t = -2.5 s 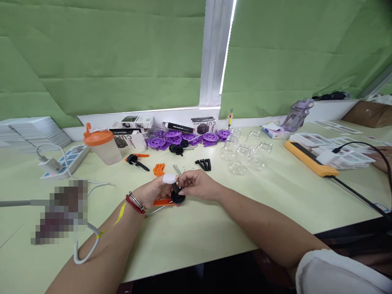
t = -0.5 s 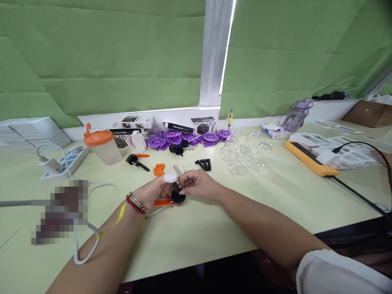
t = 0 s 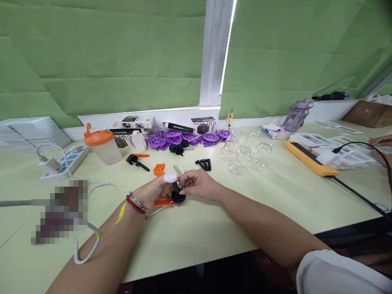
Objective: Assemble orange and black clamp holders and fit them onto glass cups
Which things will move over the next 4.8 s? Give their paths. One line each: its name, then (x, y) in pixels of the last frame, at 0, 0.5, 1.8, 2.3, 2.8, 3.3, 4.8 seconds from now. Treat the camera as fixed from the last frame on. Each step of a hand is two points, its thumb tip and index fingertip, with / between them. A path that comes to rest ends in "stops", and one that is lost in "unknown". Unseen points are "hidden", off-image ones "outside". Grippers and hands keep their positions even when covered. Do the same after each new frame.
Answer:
orange and black clamp holder: (178, 196) (178, 196) (178, 196) (179, 195) (178, 185) (171, 163) (141, 154)
left hand: (179, 178)/(185, 186) (179, 177)/(185, 186) (176, 172)/(185, 191) (175, 168)/(187, 191) (181, 176)/(186, 174) (170, 165)/(167, 158) (141, 155)/(140, 152)
right hand: (180, 196)/(182, 187) (179, 195)/(181, 187) (179, 194)/(179, 185) (180, 191)/(180, 183) (181, 177)/(187, 174) (183, 173)/(183, 176) (188, 172)/(189, 170)

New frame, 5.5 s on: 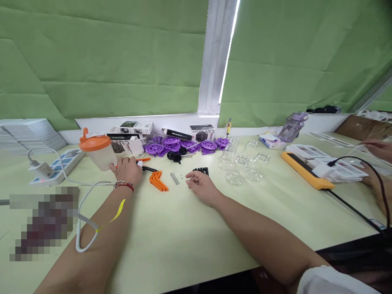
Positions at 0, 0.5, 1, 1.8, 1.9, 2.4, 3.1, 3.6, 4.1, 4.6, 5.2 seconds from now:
black round hub with metal rod: (183, 151) (183, 151) (182, 150) (182, 148) (184, 146) (149, 173) (136, 171) (150, 172) (164, 176) (171, 186) (152, 173)
orange bent lever: hidden hidden hidden hidden hidden (159, 187) (161, 184) (196, 159) (186, 170) (180, 177) (159, 164)
left hand: (139, 165)/(138, 163) (136, 168)/(134, 163) (147, 171)/(147, 162) (145, 167)/(145, 174) (144, 167)/(145, 173) (149, 164)/(148, 161) (141, 165)/(141, 163) (161, 170)/(158, 165) (175, 180)/(171, 169) (169, 173)/(179, 175) (149, 164)/(156, 162)
right hand: (186, 182)/(187, 179) (188, 176)/(187, 173) (188, 156)/(187, 151) (187, 152)/(184, 150) (188, 151)/(185, 148) (161, 181)/(153, 178) (166, 186)/(168, 189) (199, 168)/(201, 172) (194, 178)/(194, 181) (190, 182)/(190, 185) (181, 186)/(179, 184)

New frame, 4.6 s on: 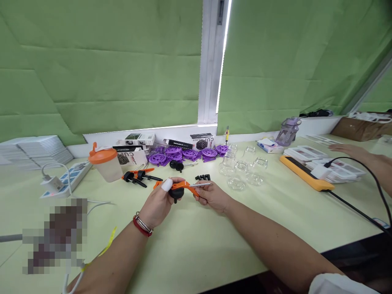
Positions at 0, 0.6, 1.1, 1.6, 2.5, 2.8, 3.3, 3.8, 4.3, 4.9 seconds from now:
black round hub with metal rod: (176, 192) (159, 181) (159, 181) (156, 180) (181, 198) (185, 203) (186, 198) (186, 197) (179, 194) (175, 184)
orange bent lever: (184, 184) (164, 172) (163, 172) (161, 172) (188, 193) (193, 196) (192, 191) (192, 190) (177, 189) (177, 176)
left hand: (174, 180)/(183, 182) (155, 172)/(161, 171) (155, 173)/(161, 172) (153, 173)/(158, 171) (184, 187)/(190, 189) (188, 190)/(191, 198) (184, 187)/(190, 190) (184, 188)/(190, 189) (177, 179)/(184, 182) (170, 180)/(176, 174)
right hand: (194, 189)/(193, 191) (185, 194)/(183, 191) (186, 192)/(184, 193) (186, 190)/(184, 193) (193, 183)/(189, 182) (186, 180)/(185, 179) (188, 175)/(189, 174) (187, 177)/(186, 176) (180, 192)/(174, 189) (177, 196)/(180, 201)

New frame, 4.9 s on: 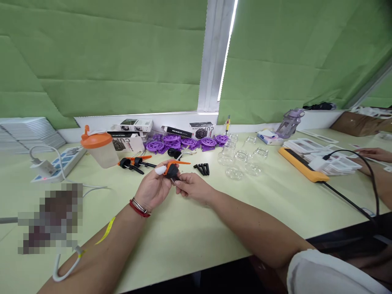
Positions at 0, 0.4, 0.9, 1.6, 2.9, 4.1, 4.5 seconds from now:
black round hub with metal rod: (172, 171) (173, 176) (165, 174) (162, 173) stops
orange bent lever: (175, 163) (175, 168) (165, 162) (162, 161) (165, 162) stops
short black plastic handle: hidden (198, 167) (197, 167) (191, 168) (188, 175) stops
left hand: (168, 167)/(173, 161) (180, 173)/(177, 177) (169, 165)/(169, 170) (168, 163)/(167, 168) (176, 172)/(168, 170) (175, 179)/(168, 169) (175, 178)/(168, 169)
right hand: (174, 183)/(177, 188) (179, 185)/(178, 189) (198, 171)/(201, 172) (193, 171)/(193, 170) (185, 177)/(183, 176) stops

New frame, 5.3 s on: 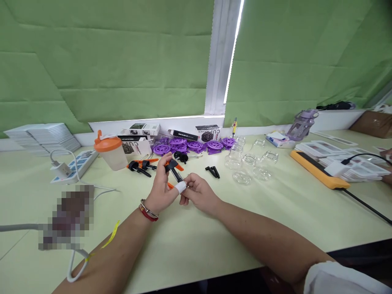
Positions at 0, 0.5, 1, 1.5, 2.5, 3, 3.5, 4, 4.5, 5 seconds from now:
black round hub with metal rod: (171, 165) (173, 164) (171, 170) (169, 181) stops
orange bent lever: (178, 167) (172, 186) (173, 188) (171, 201) (171, 205) stops
left hand: (184, 182)/(174, 159) (191, 193)/(174, 154) (172, 174)/(180, 162) (176, 181)/(179, 179) (177, 181)/(179, 185) (177, 182)/(179, 186) (177, 181)/(179, 184) (177, 180)/(179, 183) (176, 181)/(178, 185) (176, 184)/(180, 179)
right hand: (178, 189)/(184, 185) (182, 186)/(187, 184) (184, 184)/(188, 183) (188, 182)/(187, 184) (187, 184)/(188, 189) stops

